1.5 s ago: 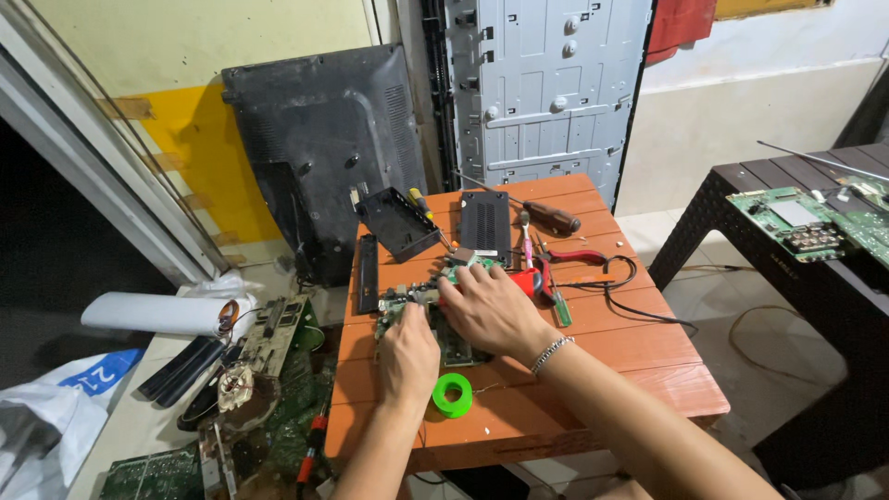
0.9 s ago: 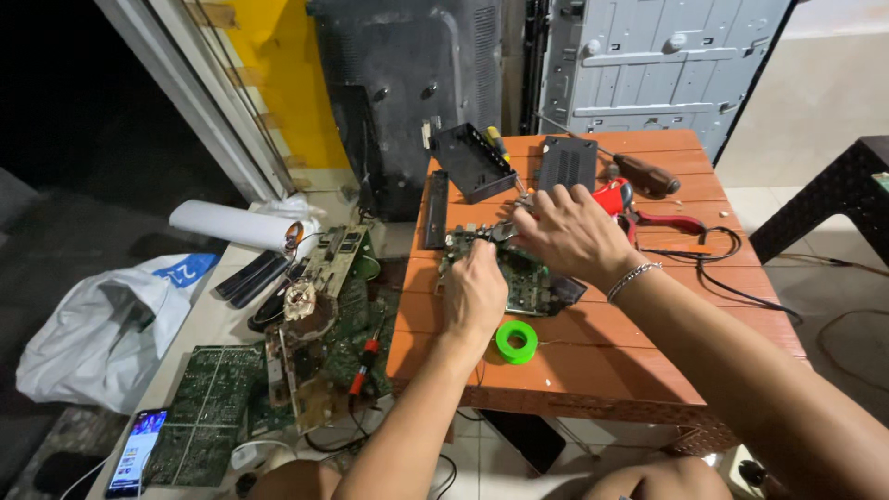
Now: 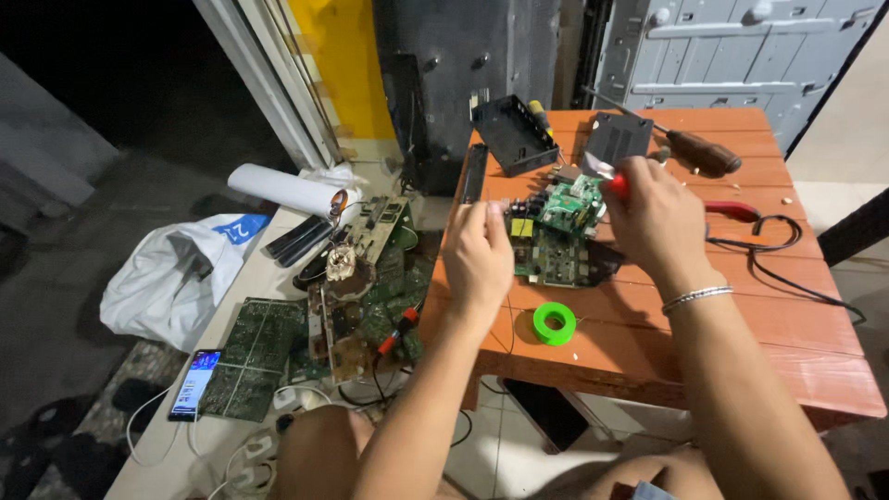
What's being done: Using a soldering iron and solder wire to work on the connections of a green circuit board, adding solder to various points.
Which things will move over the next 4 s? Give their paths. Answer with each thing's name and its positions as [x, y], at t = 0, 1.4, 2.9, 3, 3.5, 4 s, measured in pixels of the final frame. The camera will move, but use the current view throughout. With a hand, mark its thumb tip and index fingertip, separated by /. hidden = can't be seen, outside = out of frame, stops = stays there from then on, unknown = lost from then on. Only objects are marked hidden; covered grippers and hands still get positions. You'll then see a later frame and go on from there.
red utility knife: [620, 185] [656, 224] [649, 226] [651, 225] [668, 220] [649, 219]
left hand: [490, 210]/[504, 217] [524, 223]/[525, 211] [518, 223]/[530, 218] stops
right hand: [606, 198]/[621, 180] [547, 230]/[551, 211] [541, 230]/[547, 215] [542, 229]/[547, 213] [563, 210]/[566, 192] [543, 230]/[548, 213]

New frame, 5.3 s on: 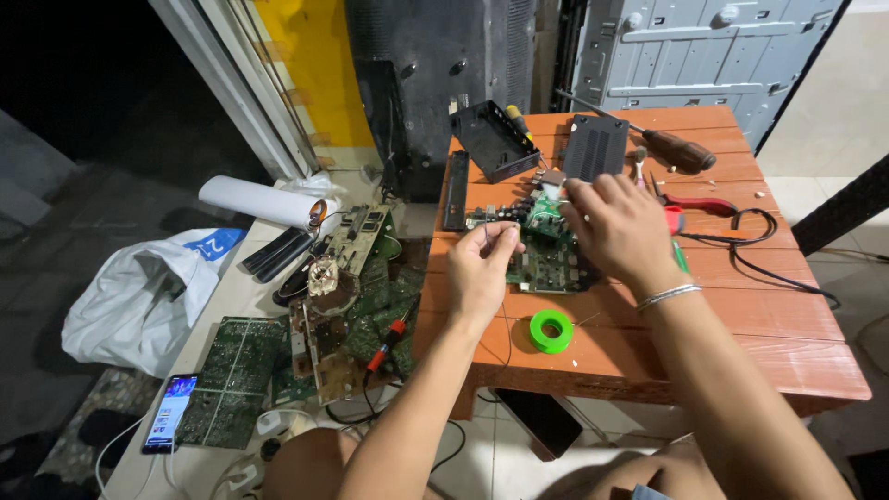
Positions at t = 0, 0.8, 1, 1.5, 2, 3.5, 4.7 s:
red utility knife: [672, 219] [642, 220] [640, 221] [668, 221] [636, 222] [660, 261] [663, 268]
left hand: [513, 231]/[520, 227] [515, 233]/[514, 224] [515, 234]/[513, 224] [517, 235]/[517, 227] [510, 235]/[515, 226] [521, 243]/[519, 241] [525, 247]/[531, 253]
right hand: [567, 204]/[570, 183] [536, 241]/[538, 220] [533, 241]/[537, 222] [560, 214]/[563, 195] [533, 241]/[535, 223] [539, 226]/[522, 216] [552, 233]/[546, 223]

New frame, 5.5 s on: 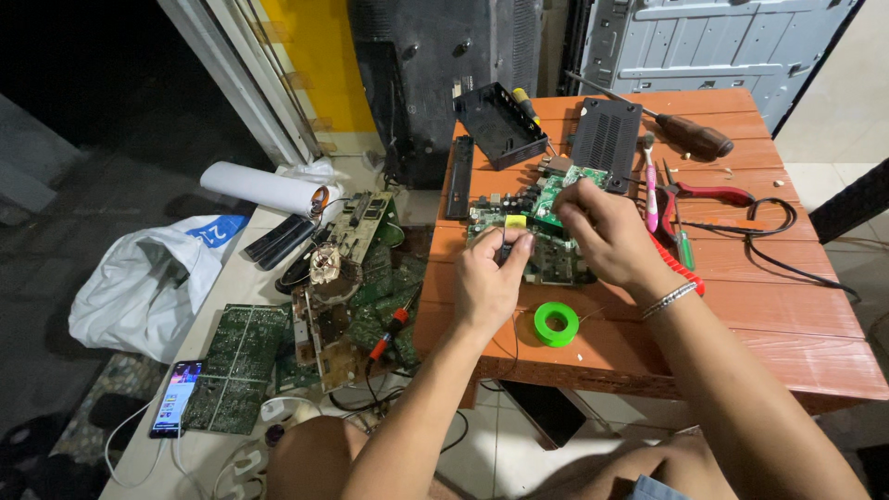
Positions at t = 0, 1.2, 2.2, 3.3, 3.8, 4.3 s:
orange and black soldering iron: [393, 328] [393, 328] [389, 336] [657, 317] [625, 301] [616, 287]
thin dark wire: [515, 333] [469, 310] stops
left hand: [526, 237]/[533, 240] [411, 441]/[416, 417] [384, 357]/[385, 367] [605, 389]/[569, 322] [578, 354]/[560, 296] [568, 347]/[550, 305]
right hand: [560, 215]/[556, 214] [585, 191]/[579, 212] [612, 182]/[597, 206] [640, 364]/[645, 345] [606, 329]/[600, 322] [595, 313]/[598, 310]

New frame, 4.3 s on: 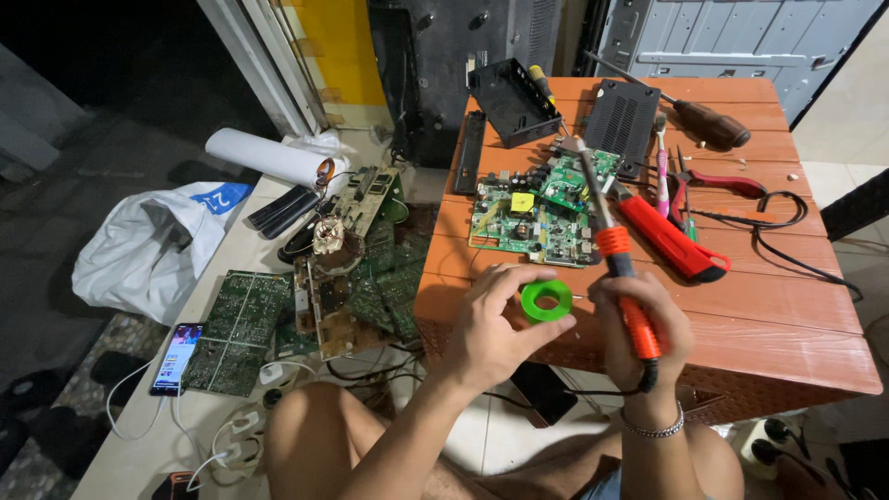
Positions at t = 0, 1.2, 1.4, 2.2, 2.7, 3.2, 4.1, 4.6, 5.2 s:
orange and black soldering iron: [618, 261] [658, 279] stops
green solder wire spool: [546, 301] [483, 202] [483, 203] [483, 203] [482, 203] [484, 202] [487, 201] [492, 200] [495, 198]
left hand: [567, 317]/[552, 275] [501, 214]/[470, 182] [502, 215]/[470, 183] [502, 215]/[471, 184] [502, 215]/[470, 184] [502, 215]/[471, 183] [505, 214]/[476, 182] [510, 214]/[480, 182] [511, 211]/[485, 181]
right hand: [595, 286]/[599, 283] [715, 290]/[674, 284] stops

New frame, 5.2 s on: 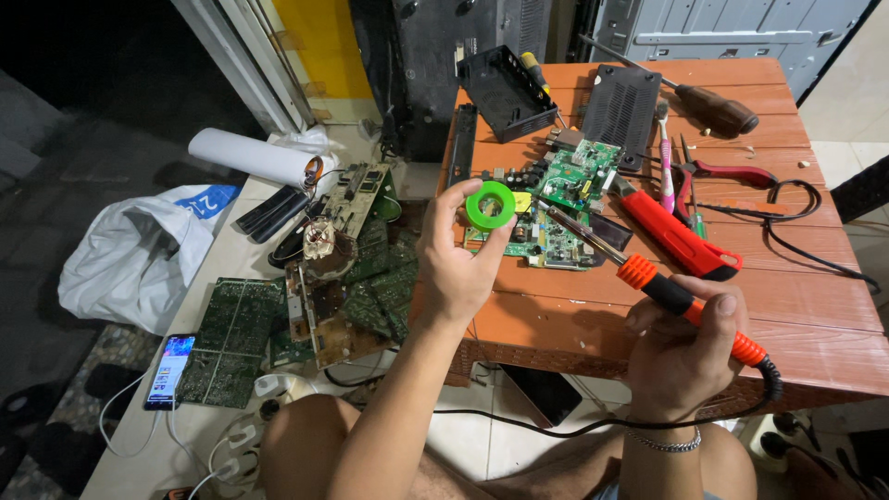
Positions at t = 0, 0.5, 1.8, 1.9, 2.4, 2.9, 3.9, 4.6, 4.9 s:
orange and black soldering iron: [663, 289] [663, 289] [670, 283] [671, 284] [653, 321] [355, 342] [511, 345] [661, 263] [661, 258]
green solder wire spool: [489, 204] [492, 203] [417, 204] [416, 235] [447, 260] stops
left hand: [506, 218]/[476, 187] [509, 215]/[478, 186] [439, 214]/[419, 212] [437, 241]/[421, 239] [371, 315]/[349, 286] [245, 479]/[244, 461] unknown
right hand: [729, 303]/[680, 290] [729, 302]/[680, 289] [740, 301]/[688, 281] [740, 302]/[687, 284] [688, 342]/[679, 310] [351, 375]/[339, 338] [516, 406]/[511, 353] [690, 286]/[666, 253] [689, 283]/[665, 253]

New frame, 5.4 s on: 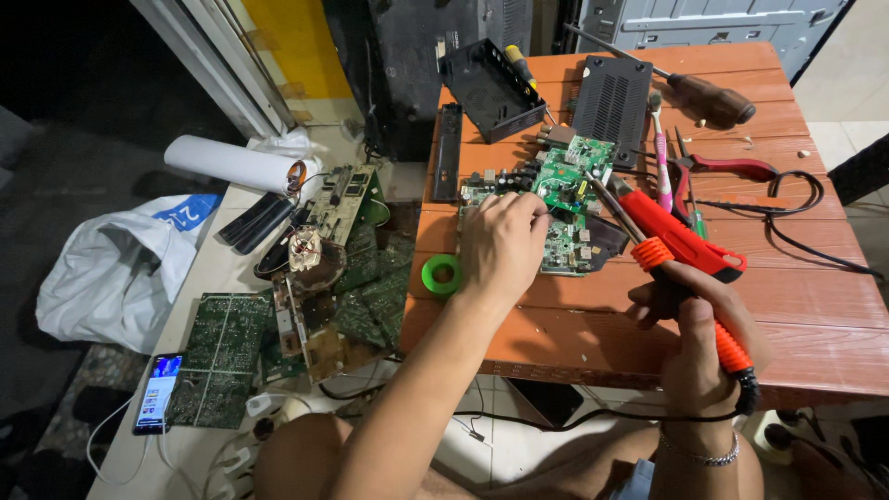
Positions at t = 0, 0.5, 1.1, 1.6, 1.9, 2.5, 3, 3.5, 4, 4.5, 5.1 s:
orange and black soldering iron: [667, 271] [629, 174] [594, 184] [628, 183] [615, 198] [665, 219] [714, 284] [685, 304] [691, 308] [714, 308] [717, 301]
green solder wire spool: [442, 274] [442, 274] [442, 274] [442, 274] [442, 274] [442, 274] [442, 274] [442, 274] [442, 274] [430, 272] [415, 269]
small green circuit board: [574, 172] [573, 172] [588, 198] [590, 199] [591, 198] [595, 191] [596, 192] [594, 191] [578, 186] stops
left hand: [546, 216]/[542, 213] [541, 209]/[537, 210] [544, 212]/[538, 213] [556, 225]/[544, 228] [555, 223]/[549, 221] [557, 223]/[552, 223] [552, 228]/[548, 221] [553, 227]/[548, 222] [559, 231]/[551, 230] [518, 235]/[531, 215] [428, 292]/[419, 250]
right hand: [698, 298]/[671, 263] [606, 222]/[599, 171] [581, 249]/[570, 183] [597, 230]/[602, 181] [591, 253]/[593, 198] [629, 252]/[636, 222] [722, 316]/[714, 274] [701, 322]/[687, 294] [709, 327]/[695, 295] [734, 328]/[720, 290] [729, 328]/[719, 290]

